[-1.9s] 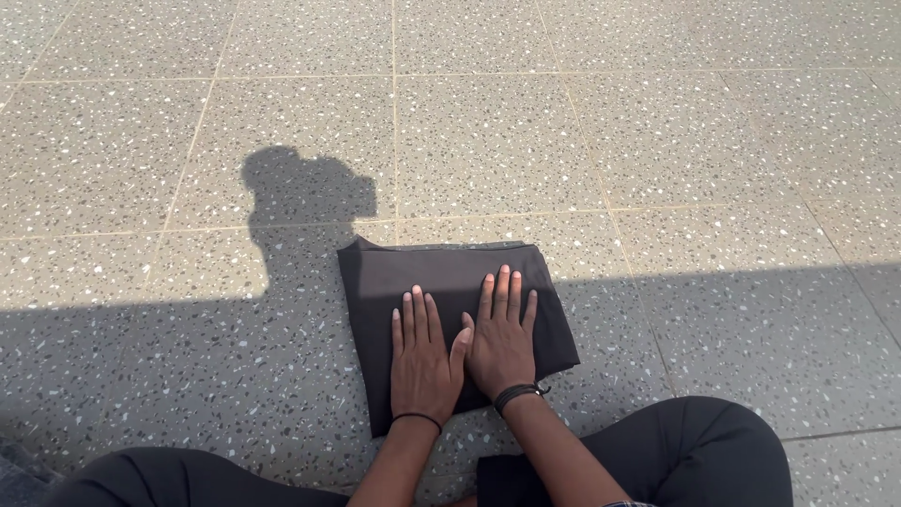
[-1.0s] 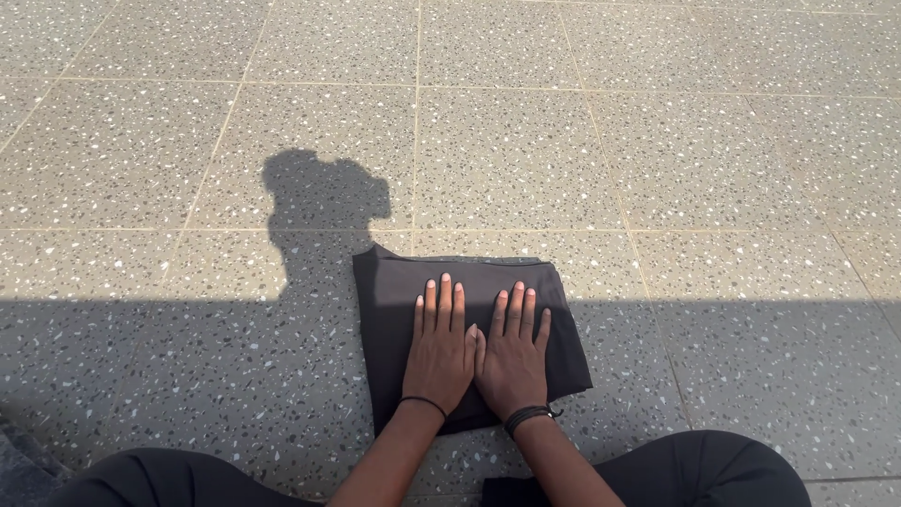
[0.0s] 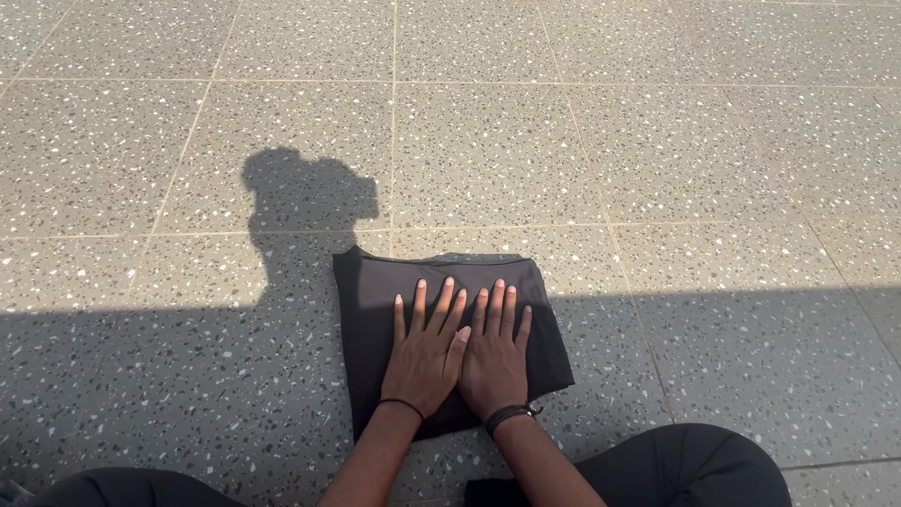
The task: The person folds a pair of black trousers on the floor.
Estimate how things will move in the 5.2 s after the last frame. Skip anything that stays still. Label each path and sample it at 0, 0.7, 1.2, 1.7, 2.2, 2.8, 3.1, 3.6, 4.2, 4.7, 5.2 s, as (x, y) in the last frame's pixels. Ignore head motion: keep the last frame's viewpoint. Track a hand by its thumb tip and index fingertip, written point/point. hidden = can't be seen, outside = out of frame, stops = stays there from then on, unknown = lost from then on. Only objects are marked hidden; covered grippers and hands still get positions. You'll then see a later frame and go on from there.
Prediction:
left hand: (466, 334)/(461, 291) (450, 298)/(410, 266) (508, 307)/(498, 277) (372, 456)/(341, 424) (378, 406)/(376, 391) (359, 421)/(352, 359) (348, 403)/(362, 349) (490, 455)/(500, 435) (406, 396)/(397, 403) (406, 408)/(395, 423) (453, 406)/(403, 443)
right hand: (464, 332)/(489, 292) (457, 333)/(492, 293) (454, 352)/(472, 295) (571, 366)/(596, 362) (569, 343)/(576, 354) (531, 370)/(524, 344) (522, 373)/(518, 350) (518, 353)/(505, 354) (518, 366)/(513, 359) (515, 362)/(515, 348) (524, 362)/(520, 348)

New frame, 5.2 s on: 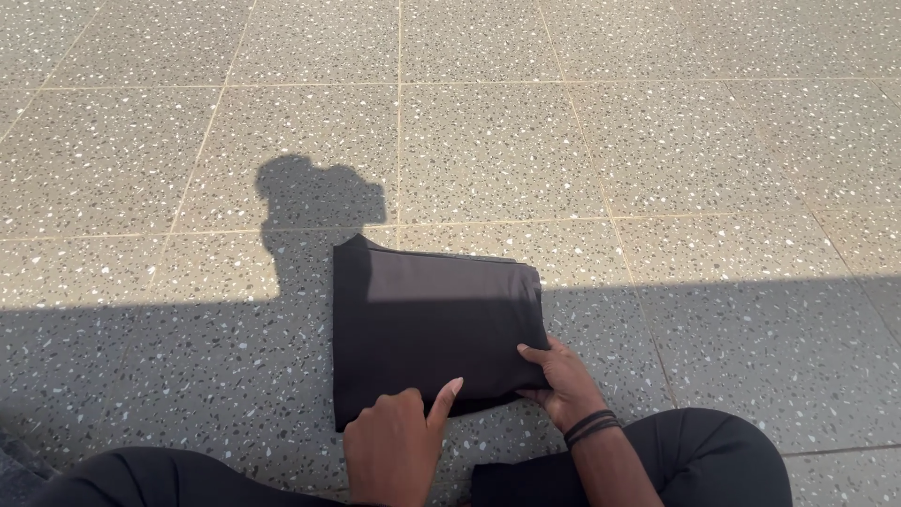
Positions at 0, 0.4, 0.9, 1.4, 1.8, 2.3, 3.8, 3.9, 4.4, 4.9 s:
black trousers: (435, 331) (433, 327) (435, 325) (435, 325) (435, 325) (435, 325) (434, 343) (438, 341) (456, 311) (441, 326)
left hand: (455, 386)/(409, 422) (441, 335)/(379, 288) (425, 345)/(411, 290) (449, 330)/(401, 281) (488, 297)/(458, 258) (398, 281)/(353, 251) (515, 330)/(504, 313) (532, 318)/(506, 309) (470, 258)/(447, 254) (371, 319)/(341, 313)
right hand: (524, 346)/(520, 334) (521, 341)/(519, 332) (373, 366)/(398, 303) (449, 307)/(496, 268) (456, 316)/(487, 273) (459, 309)/(488, 271) (526, 351)/(543, 349) (517, 343)/(535, 329) (556, 334)/(536, 338) (569, 320)/(560, 331)

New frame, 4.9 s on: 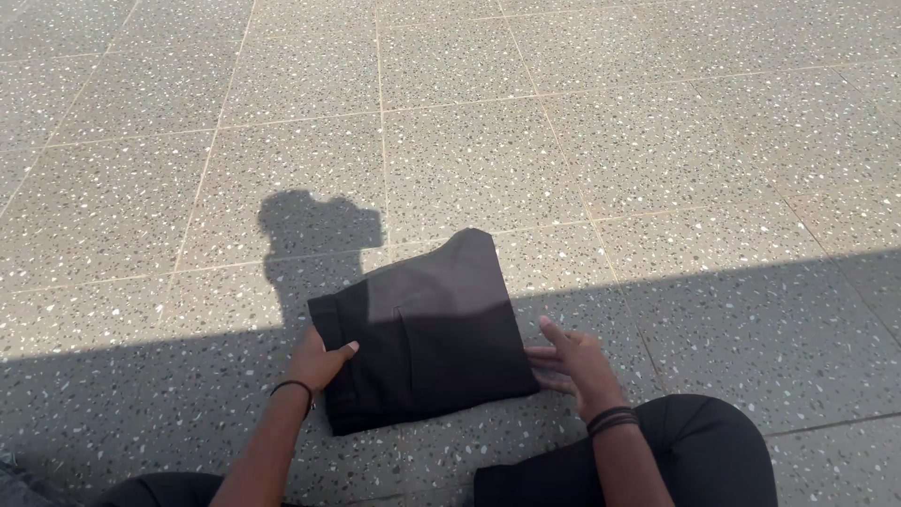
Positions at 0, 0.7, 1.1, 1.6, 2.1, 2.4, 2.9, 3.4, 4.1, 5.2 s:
left hand: (355, 340)/(327, 336) (378, 371)/(327, 348) (369, 390)/(332, 384) (414, 363)/(406, 314) (437, 369)/(402, 312) (424, 369)/(403, 312) (441, 349)/(413, 304) (419, 312)/(363, 283) (414, 312)/(362, 285) (399, 315)/(387, 282)
right hand: (542, 328)/(538, 340) (543, 373)/(550, 349) (549, 373)/(553, 348) (401, 373)/(425, 324) (433, 334)/(465, 289) (402, 340)/(415, 297) (438, 309)/(469, 269) (428, 308)/(456, 267) (430, 292)/(456, 255) (378, 338)/(399, 288)

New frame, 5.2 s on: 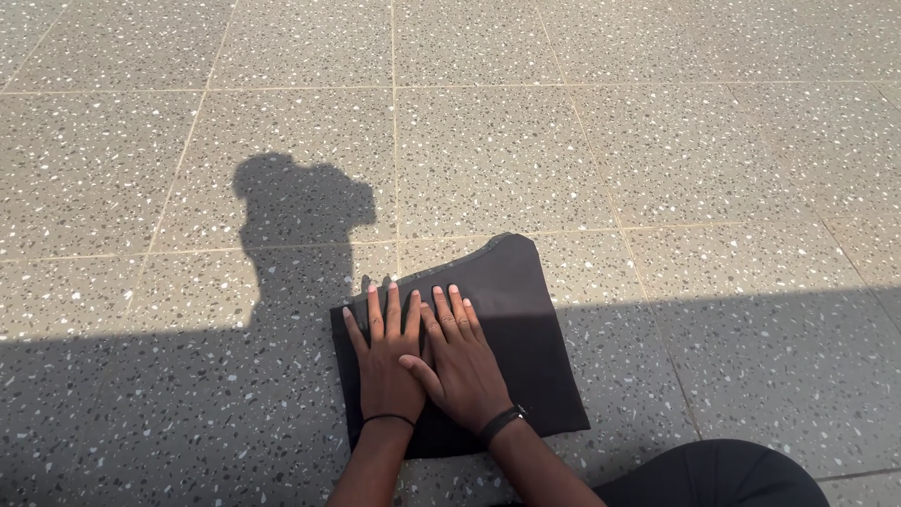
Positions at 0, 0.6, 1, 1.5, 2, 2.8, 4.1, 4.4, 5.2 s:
black trousers: (456, 356) (456, 356) (456, 356) (465, 351) (478, 373) (548, 342) (563, 345) stops
left hand: (423, 331)/(411, 293) (431, 331)/(408, 295) (419, 325)/(408, 295) (380, 407)/(350, 405) (419, 373)/(405, 379) (419, 406)/(400, 351) (471, 396)/(416, 332) stops
right hand: (402, 361)/(426, 302) (431, 355)/(479, 311) (438, 383)/(493, 338) (399, 468)/(413, 393) (418, 445)/(442, 358) (728, 330)/(730, 326) (494, 318)/(504, 301) (502, 295)/(505, 299) (479, 315)/(509, 271)

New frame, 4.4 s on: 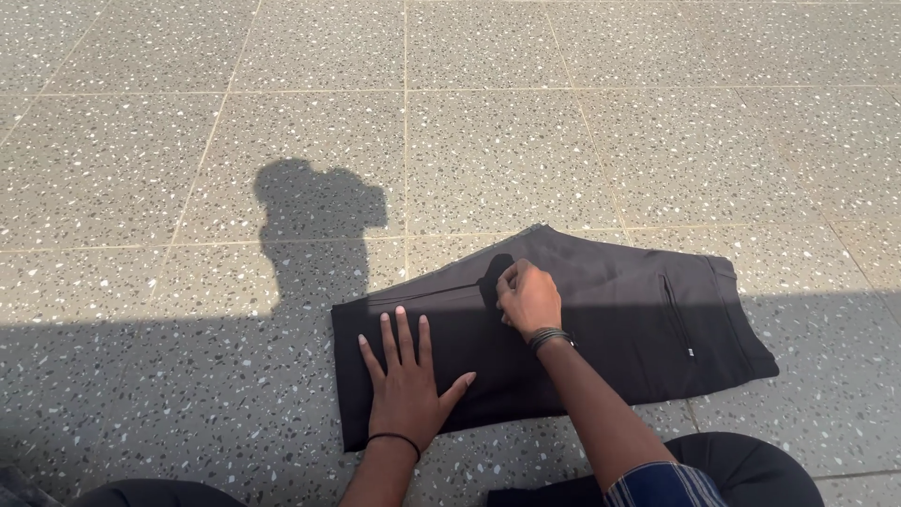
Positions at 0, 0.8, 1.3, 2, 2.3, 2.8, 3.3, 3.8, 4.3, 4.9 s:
left hand: (470, 375)/(420, 315) (471, 372)/(421, 310) (475, 372)/(424, 312) (475, 372)/(423, 314) (475, 377)/(425, 318) (473, 372)/(422, 313) (474, 369)/(421, 314) (417, 337)/(373, 305) (413, 327)/(363, 299) (439, 335)/(391, 302)
right hand: (500, 282)/(504, 286) (479, 300)/(508, 259) (538, 295)/(541, 278) (719, 270)/(717, 259) (455, 333)/(480, 283) (537, 307)/(581, 279) (501, 300)/(542, 251) (450, 355)/(469, 302) (510, 332)/(542, 326) (540, 321)/(559, 303)

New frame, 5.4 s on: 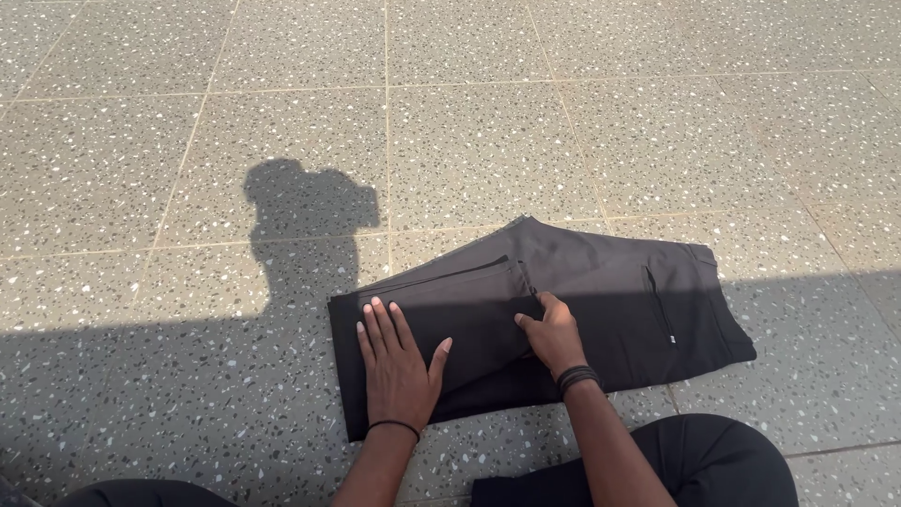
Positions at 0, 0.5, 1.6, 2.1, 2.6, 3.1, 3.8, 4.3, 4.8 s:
left hand: (446, 339)/(387, 305) (397, 332)/(347, 305) (425, 332)/(380, 297) (345, 333)/(317, 347) (342, 330)/(319, 352) (405, 332)/(373, 293) stops
right hand: (519, 316)/(542, 295) (515, 316)/(531, 298) (479, 303)/(513, 262) (521, 303)/(541, 296) (516, 312)/(533, 308) (377, 377)/(403, 312) (570, 286)/(632, 259) (715, 295)/(756, 297) (714, 295)/(728, 296)

